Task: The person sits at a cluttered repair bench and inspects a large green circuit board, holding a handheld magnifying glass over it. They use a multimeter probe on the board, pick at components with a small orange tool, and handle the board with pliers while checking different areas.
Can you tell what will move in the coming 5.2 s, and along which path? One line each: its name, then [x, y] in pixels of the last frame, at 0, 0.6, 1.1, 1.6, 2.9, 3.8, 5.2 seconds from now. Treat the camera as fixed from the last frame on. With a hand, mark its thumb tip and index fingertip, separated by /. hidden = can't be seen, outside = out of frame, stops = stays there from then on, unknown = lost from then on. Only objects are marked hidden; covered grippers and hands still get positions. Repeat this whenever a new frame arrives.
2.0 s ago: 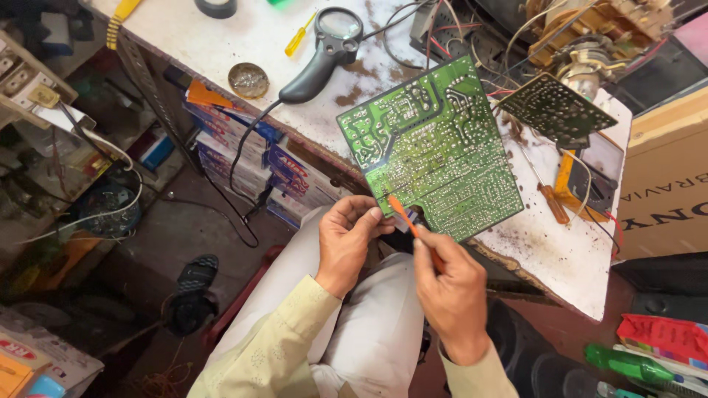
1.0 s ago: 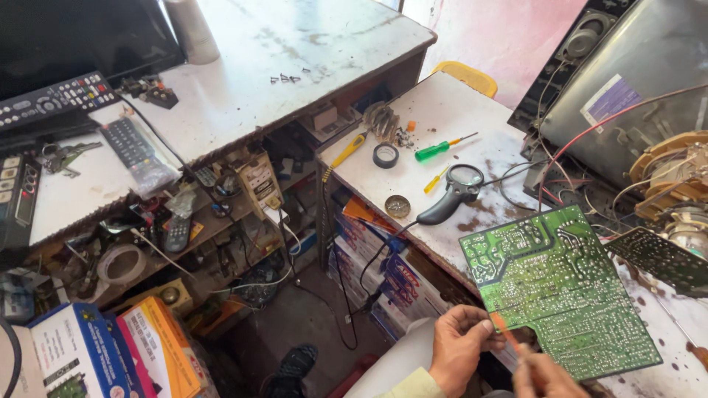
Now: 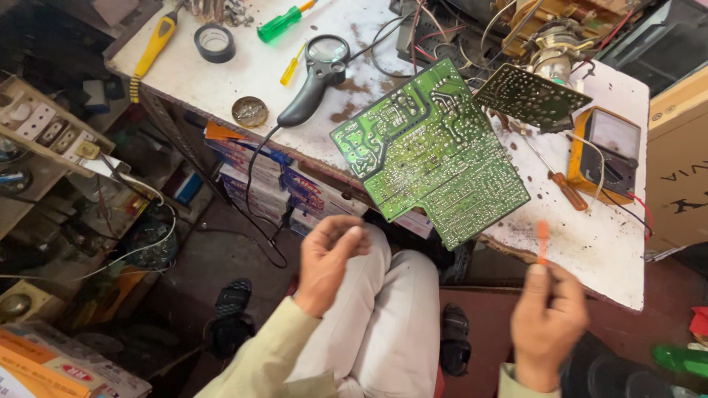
orange toothbrush: [542, 256] [585, 231] stops
black handheld magnifying glass: [319, 77] [319, 77] [319, 77] [319, 77] [319, 77] [319, 77] [400, 232]
small yellow screwdriver: [292, 66] [292, 66] [292, 66] [292, 66] [286, 44] [387, 233] [470, 239]
left hand: [353, 231]/[358, 225] [309, 265]/[312, 259] outside/[587, 388] [531, 317]/[546, 343] [290, 56]/[278, 55] [340, 239]/[339, 235] [397, 257]/[396, 240]
right hand: [539, 268]/[539, 268] [584, 238]/[591, 229] [593, 345]/[556, 316] [613, 339]/[588, 312] [483, 264]/[486, 258] [385, 241]/[376, 233] [466, 243]/[471, 228]

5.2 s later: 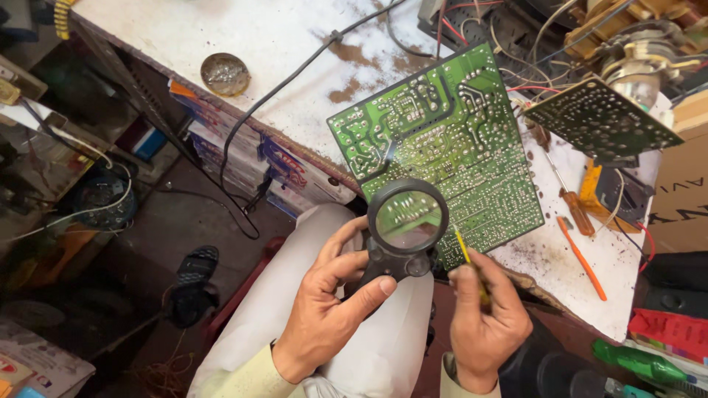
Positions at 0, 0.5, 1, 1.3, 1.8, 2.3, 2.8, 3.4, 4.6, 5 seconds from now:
black handheld magnifying glass: [395, 254] [394, 257] [393, 260] [394, 262] [393, 261] [393, 263] [391, 261] [388, 262] [132, 267] [119, 273]
small yellow screwdriver: [469, 263] [426, 227] [412, 221] hidden hidden hidden hidden [396, 215] [304, 30] [304, 30]
left hand: [389, 285]/[388, 261] [388, 289]/[392, 257] [391, 293]/[393, 264] [392, 294]/[395, 267] [391, 294]/[394, 264] [391, 296]/[394, 265] [389, 294]/[393, 265] [386, 294]/[390, 263] [151, 280]/[149, 273] [147, 276]/[144, 264]
right hand: [465, 270]/[474, 253] [419, 241]/[429, 217] [405, 228]/[416, 204] [401, 232]/[411, 208] [394, 235]/[405, 210] [394, 231]/[405, 208] [389, 232]/[398, 207] [389, 224]/[399, 198] [169, 32]/outside [53, 21]/outside

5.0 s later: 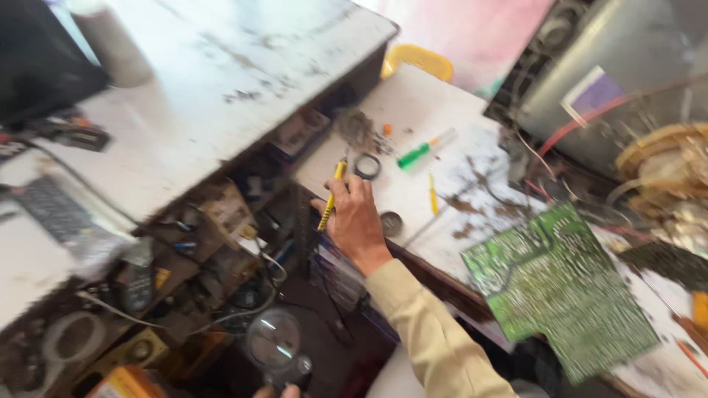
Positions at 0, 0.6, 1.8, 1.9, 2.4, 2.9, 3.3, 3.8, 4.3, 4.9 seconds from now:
black handheld magnifying glass: [282, 370] [522, 367] [537, 368] stops
yellow soldering iron: [335, 186] outside outside outside outside outside [648, 395] [648, 391] [648, 392] outside
left hand: [301, 375]/[296, 365] [513, 396]/[511, 369] [537, 397]/[530, 373] stops
right hand: [317, 205]/[329, 183] outside [651, 397]/[633, 380] outside/[641, 382] outside outside/[647, 386] [656, 394]/[632, 372] [658, 387]/[628, 372] [655, 387]/[628, 371] outside/[631, 388]

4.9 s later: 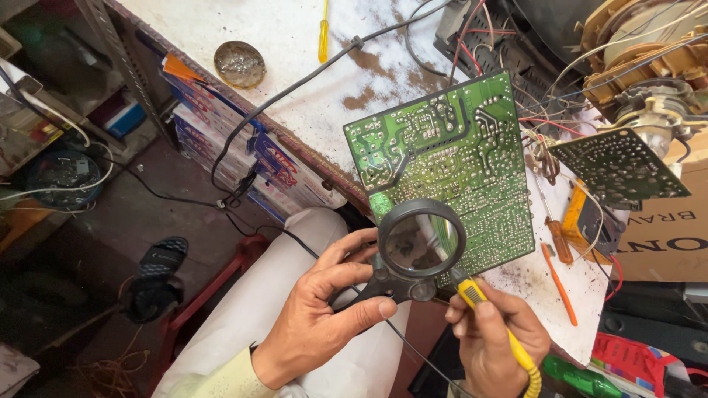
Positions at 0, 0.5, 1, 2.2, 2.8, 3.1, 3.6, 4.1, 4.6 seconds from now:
yellow soldering iron: [485, 308] [458, 326] [460, 324] [485, 305] [475, 319] [490, 315] [489, 298] [498, 305] [493, 313]
right hand: [486, 305]/[482, 286] [456, 323]/[463, 305] [461, 324]/[467, 302] [495, 302]/[479, 286] [478, 318]/[476, 301] [497, 315]/[489, 296] [498, 294]/[482, 279] [507, 302]/[494, 287] [501, 311]/[490, 295]

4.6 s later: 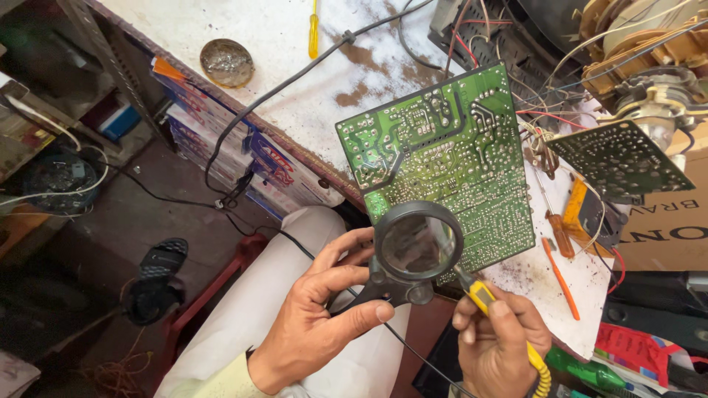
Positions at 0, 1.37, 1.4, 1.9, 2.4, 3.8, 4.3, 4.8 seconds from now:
black handheld magnifying glass: [396, 281] [397, 281] [397, 281] [397, 281] [396, 286] [404, 296] [261, 234] [45, 269]
yellow soldering iron: [494, 310] [494, 301] [493, 301] [500, 304] [487, 325] [502, 347] [380, 267] outside
left hand: [387, 317]/[393, 282] [387, 316]/[391, 281] [387, 316]/[391, 281] [386, 317]/[391, 281] [387, 321]/[392, 287] [391, 329]/[392, 297] [259, 259]/[275, 245] [93, 250]/[103, 250]
right hand: [502, 307]/[491, 291] [502, 295]/[491, 282] [502, 295]/[491, 282] [509, 300]/[497, 288] [499, 325]/[484, 309] [523, 357]/[501, 339] [370, 279]/[378, 255] outside

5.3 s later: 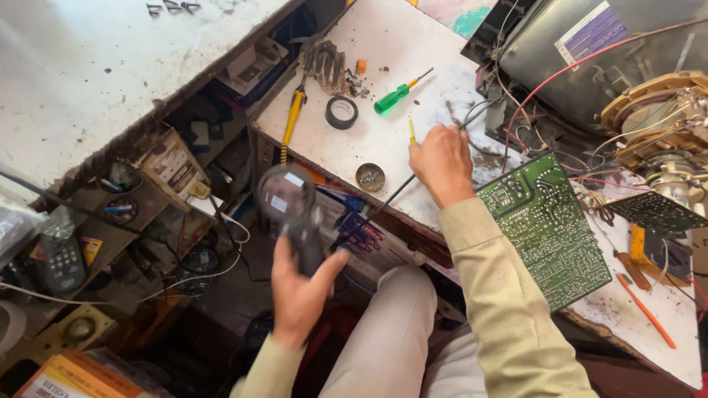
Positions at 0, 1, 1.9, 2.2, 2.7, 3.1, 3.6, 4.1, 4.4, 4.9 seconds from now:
black handheld magnifying glass: [301, 229] [351, 153] [337, 166] [397, 248] [508, 306] [522, 314] stops
small yellow screwdriver: [413, 136] [396, 182] [457, 215] [529, 269] [548, 298] [527, 291] [521, 285] [513, 284] [511, 284] [506, 285]
left hand: [339, 254]/[316, 234] [381, 185]/[356, 174] [380, 196]/[355, 181] [413, 269]/[414, 268] [515, 334]/[504, 322] [528, 344]/[520, 320] [529, 345]/[521, 323] [528, 346]/[519, 325] stops
right hand: [407, 140]/[428, 139] [397, 195]/[396, 178] [490, 225]/[477, 221] [557, 288]/[541, 274] [561, 311]/[561, 295] [533, 303]/[542, 287] [527, 300]/[536, 284] [521, 302]/[531, 284] [516, 302]/[529, 286] [514, 303]/[526, 284]

